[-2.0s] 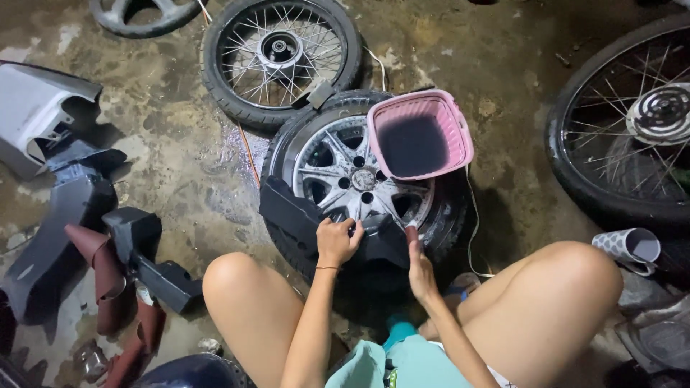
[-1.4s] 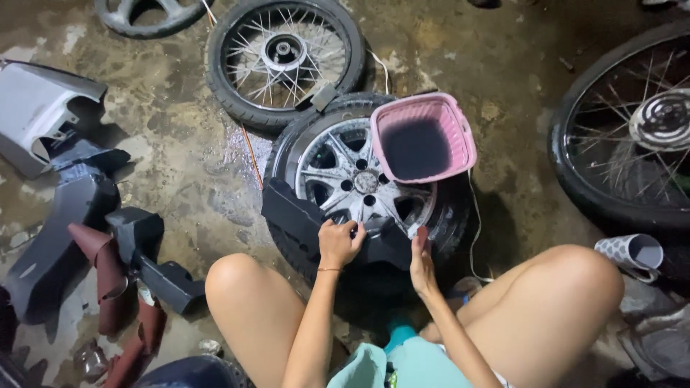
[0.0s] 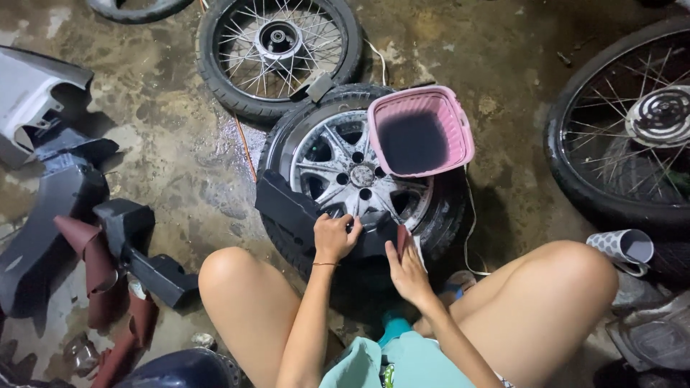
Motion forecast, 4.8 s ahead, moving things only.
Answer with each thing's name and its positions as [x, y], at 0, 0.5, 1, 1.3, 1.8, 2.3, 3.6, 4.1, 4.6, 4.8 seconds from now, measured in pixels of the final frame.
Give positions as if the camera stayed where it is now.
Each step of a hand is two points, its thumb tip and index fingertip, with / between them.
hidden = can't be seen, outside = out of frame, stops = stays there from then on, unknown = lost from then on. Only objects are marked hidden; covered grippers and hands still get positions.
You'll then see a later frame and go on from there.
reddish-brown sandpaper piece: [404, 239] [405, 244] [399, 244] [409, 228] [411, 231] [410, 231] [400, 244] [392, 244] [397, 235] [387, 243]
right hand: [387, 238]/[401, 232] [384, 254]/[403, 234] [375, 259]/[400, 234] [394, 227]/[404, 220] [400, 228]/[411, 226] [400, 230]/[404, 234] [373, 252]/[398, 237] [357, 264]/[390, 237] [366, 237]/[397, 230] [352, 264]/[389, 237]

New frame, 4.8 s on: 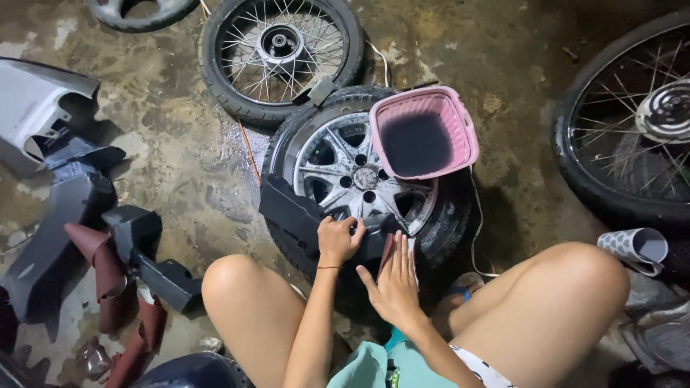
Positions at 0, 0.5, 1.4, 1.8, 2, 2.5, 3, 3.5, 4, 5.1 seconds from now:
reddish-brown sandpaper piece: [391, 247] [406, 223] [391, 227] [396, 224] [387, 233] [393, 227] [395, 224] [395, 222] stops
right hand: [356, 268]/[394, 241] [379, 217]/[404, 221] [355, 237]/[393, 228] [359, 231]/[398, 225] [342, 252]/[389, 234] [352, 243]/[394, 231] [357, 231]/[396, 226] [361, 226]/[397, 222] [361, 225]/[396, 222] [367, 215]/[399, 218]

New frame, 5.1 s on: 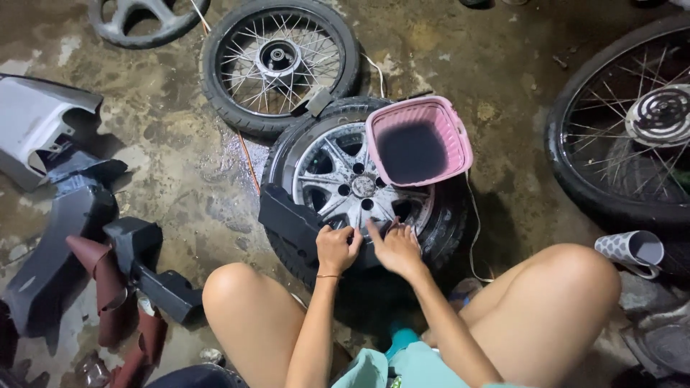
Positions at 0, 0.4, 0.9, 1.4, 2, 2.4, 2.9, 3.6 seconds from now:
reddish-brown sandpaper piece: [397, 226] [391, 231] [388, 237] [400, 223] [401, 223] [386, 240] [399, 226] [399, 225]
right hand: [366, 222]/[397, 225] [357, 233]/[393, 230] [347, 249]/[388, 239] [370, 216]/[400, 221] [370, 214]/[400, 220] [346, 260]/[388, 243] [373, 220]/[400, 223] [379, 221]/[399, 215]

